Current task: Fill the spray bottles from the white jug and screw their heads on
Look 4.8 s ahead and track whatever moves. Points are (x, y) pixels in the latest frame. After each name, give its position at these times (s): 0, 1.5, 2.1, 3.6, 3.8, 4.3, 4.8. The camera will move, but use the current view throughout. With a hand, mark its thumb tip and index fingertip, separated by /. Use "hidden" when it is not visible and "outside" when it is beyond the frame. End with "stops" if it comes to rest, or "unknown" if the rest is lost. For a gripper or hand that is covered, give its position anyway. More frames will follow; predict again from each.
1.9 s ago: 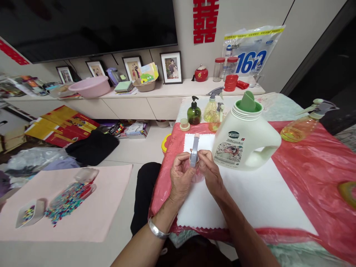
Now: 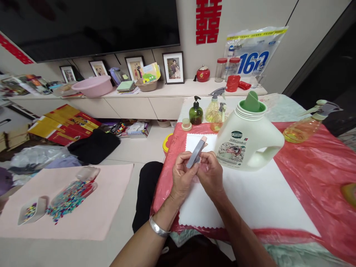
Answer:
pink spray bottle: (196, 178) (194, 178) (193, 178) (196, 177) (203, 185) (314, 190) (314, 161)
grey spray head with pink nozzle: (196, 152) (196, 154) (197, 155) (200, 157) (209, 158) outside outside
left hand: (198, 164)/(194, 158) (191, 161)/(193, 156) (191, 159)/(192, 157) (188, 165)/(194, 156) (189, 172)/(200, 159) (202, 181)/(200, 168) (197, 184)/(200, 173)
right hand: (196, 165)/(197, 159) (194, 164)/(198, 161) (194, 162)/(199, 163) (191, 180)/(197, 159) (198, 190)/(207, 163) (287, 187)/(322, 167) (294, 159)/(327, 149)

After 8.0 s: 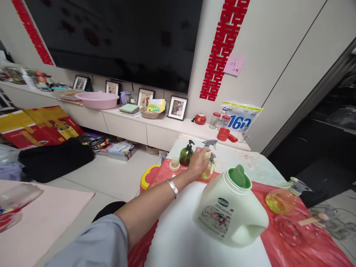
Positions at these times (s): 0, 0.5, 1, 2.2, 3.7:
yellow spray bottle: (207, 172) (205, 169) (181, 207) (187, 265) outside
grey spray head with pale green nozzle: (212, 157) (210, 156) (185, 162) (172, 211) (177, 185)
left hand: (204, 159)/(210, 152) (206, 161)/(209, 163) (184, 167)/(187, 168) (182, 236)/(179, 214) (181, 192)/(174, 191)

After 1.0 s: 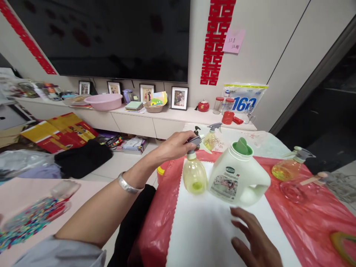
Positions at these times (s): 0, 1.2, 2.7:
yellow spray bottle: (195, 176) (205, 214) (238, 234)
grey spray head with pale green nozzle: (194, 142) (188, 179) (189, 164)
left hand: (194, 146)/(196, 147) (199, 192)/(194, 181) (193, 170)/(187, 169)

